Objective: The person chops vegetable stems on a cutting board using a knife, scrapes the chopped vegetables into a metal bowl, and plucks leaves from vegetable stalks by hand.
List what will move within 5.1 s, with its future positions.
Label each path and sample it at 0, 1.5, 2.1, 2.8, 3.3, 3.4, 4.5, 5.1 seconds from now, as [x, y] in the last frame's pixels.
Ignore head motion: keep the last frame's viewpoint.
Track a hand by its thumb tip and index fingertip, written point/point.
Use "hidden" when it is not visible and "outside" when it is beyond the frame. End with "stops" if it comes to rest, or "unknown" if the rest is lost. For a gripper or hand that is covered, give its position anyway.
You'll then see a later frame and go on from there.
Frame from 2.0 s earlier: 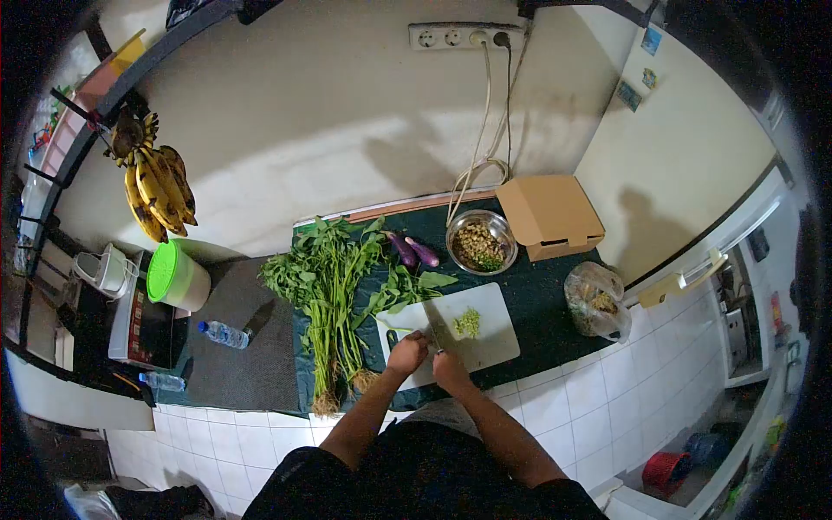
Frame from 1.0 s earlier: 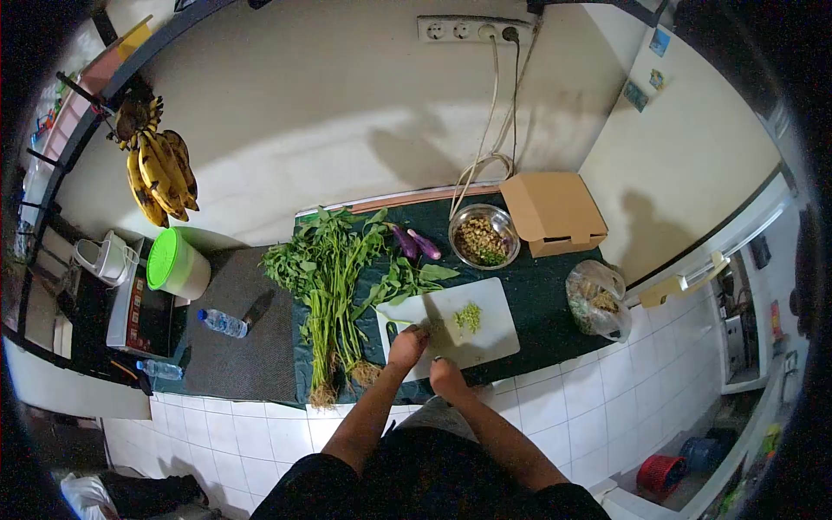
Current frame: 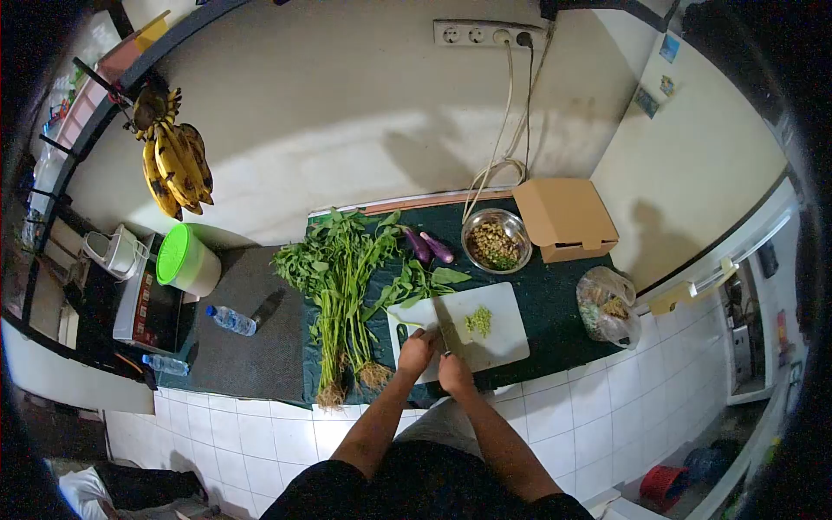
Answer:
kitchen knife: [443, 339] [443, 342] [440, 348] [437, 355] [439, 358] [437, 353] [449, 353] [451, 356]
left hand: [434, 343]/[432, 339] [432, 350]/[434, 341] [428, 354]/[430, 348] [425, 358]/[429, 351] [429, 354]/[430, 349] [427, 355]/[430, 349] [436, 348]/[438, 342] [434, 349]/[438, 343]
right hand: [441, 357]/[446, 368] [436, 364]/[441, 369] [435, 370]/[439, 374] [435, 372]/[440, 380] [435, 377]/[439, 384] [438, 370]/[439, 378] [448, 375]/[455, 383] [451, 376]/[460, 382]

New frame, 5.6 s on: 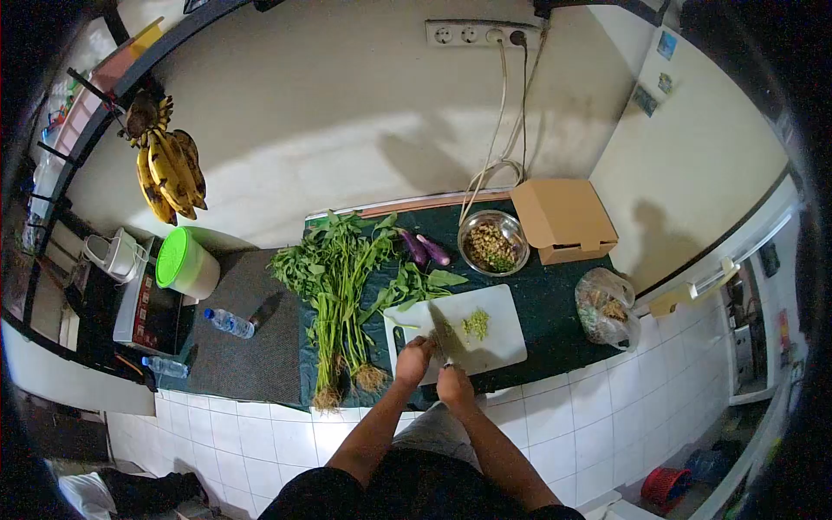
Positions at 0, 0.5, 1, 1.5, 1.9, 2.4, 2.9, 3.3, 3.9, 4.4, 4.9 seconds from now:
kitchen knife: [445, 351] [444, 354] [438, 359] [435, 357] [437, 359] [436, 355] [432, 353] [433, 355] [446, 359] [461, 356] [449, 354]
left hand: [430, 351]/[432, 347] [428, 351]/[431, 345] [426, 350]/[428, 346] [424, 356]/[426, 352] [424, 352]/[425, 347] [426, 350]/[423, 345] [424, 349]/[421, 347] [425, 352]/[422, 348] [405, 337]/[409, 325] [413, 325]/[414, 321] [409, 327]/[415, 324]
right hand: [440, 370]/[445, 377] [437, 374]/[442, 381] [433, 378]/[441, 383] [433, 374]/[437, 381] [435, 377]/[439, 382] [437, 376]/[439, 381] [434, 372]/[437, 376] [434, 379]/[438, 382] [448, 385]/[461, 389] [461, 397]/[469, 395] [463, 388]/[471, 396]

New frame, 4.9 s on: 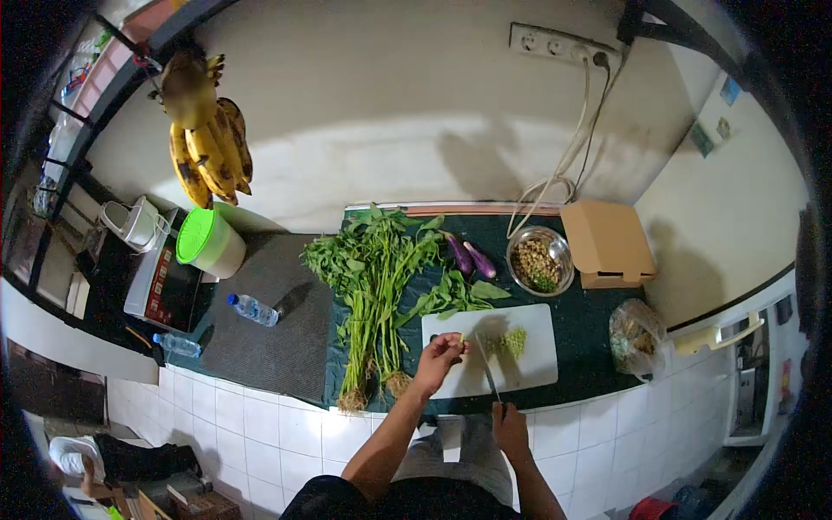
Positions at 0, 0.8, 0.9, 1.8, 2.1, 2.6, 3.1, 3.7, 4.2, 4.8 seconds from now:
kitchen knife: [487, 370] [495, 368] [504, 365] [511, 381] [501, 377] [503, 364] [498, 374] [494, 373] [492, 369] [491, 364]
green vegetable stem: [459, 342] [460, 349] [462, 351] [462, 345] [466, 342] [476, 337] [484, 343] stops
left hand: [455, 343]/[461, 339] [457, 357]/[459, 350] [463, 365]/[465, 358] [465, 355]/[467, 346] [466, 352]/[469, 344] [479, 352]/[480, 345] stops
right hand: [498, 407]/[503, 414] [496, 398]/[504, 410] [503, 396]/[510, 407] [513, 419]/[521, 423] [504, 410]/[514, 416] [509, 400]/[517, 407] [499, 399]/[506, 409] [489, 401]/[499, 405] [487, 393]/[496, 397] [487, 380]/[494, 387]

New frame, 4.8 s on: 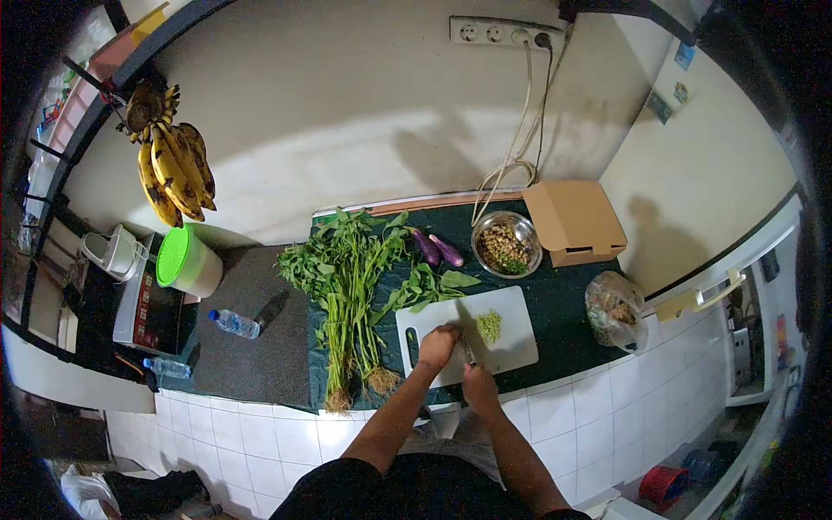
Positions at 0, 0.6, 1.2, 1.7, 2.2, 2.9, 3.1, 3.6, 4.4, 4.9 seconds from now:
green vegetable stem: [460, 333] [458, 332] [455, 332] [453, 334] [450, 335] [450, 337] [447, 336] [446, 337] stops
left hand: [453, 339]/[457, 334] [451, 339]/[454, 332] [451, 341]/[454, 335] [450, 344]/[452, 338] [446, 346]/[449, 339] [445, 346]/[446, 341] [444, 344]/[447, 338] [441, 346]/[446, 340] [436, 351]/[441, 343] [436, 350]/[439, 347]
right hand: [464, 366]/[473, 372] [460, 374]/[466, 381] [458, 370]/[466, 381] [455, 367]/[464, 372] [455, 361]/[463, 371] [450, 369]/[456, 378] [454, 361]/[460, 370] [448, 371]/[456, 380] [449, 362]/[454, 373] [448, 373]/[455, 382]

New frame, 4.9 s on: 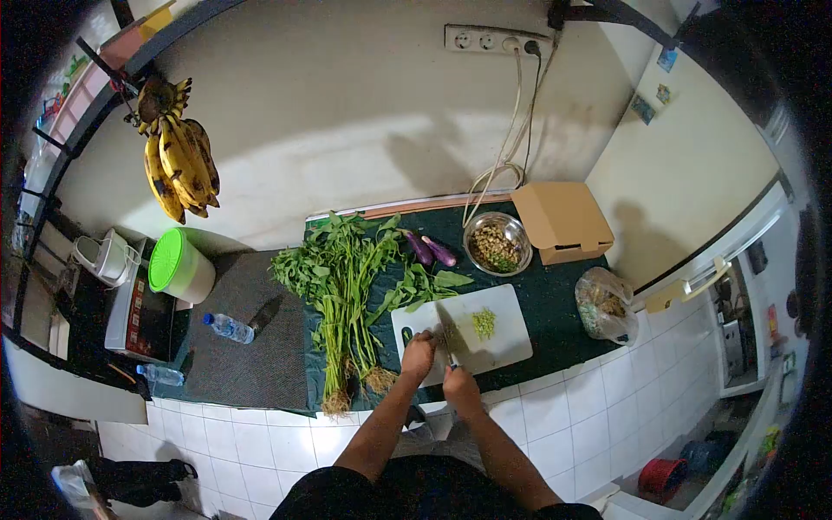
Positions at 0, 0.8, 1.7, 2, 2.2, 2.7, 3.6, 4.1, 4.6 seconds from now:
right hand: [445, 370]/[453, 378] [441, 371]/[449, 378] [443, 378]/[450, 386] [439, 371]/[448, 378] [438, 375]/[447, 379] [438, 366]/[444, 376] [436, 370]/[443, 381] [430, 381]/[440, 384] [432, 370]/[438, 382]

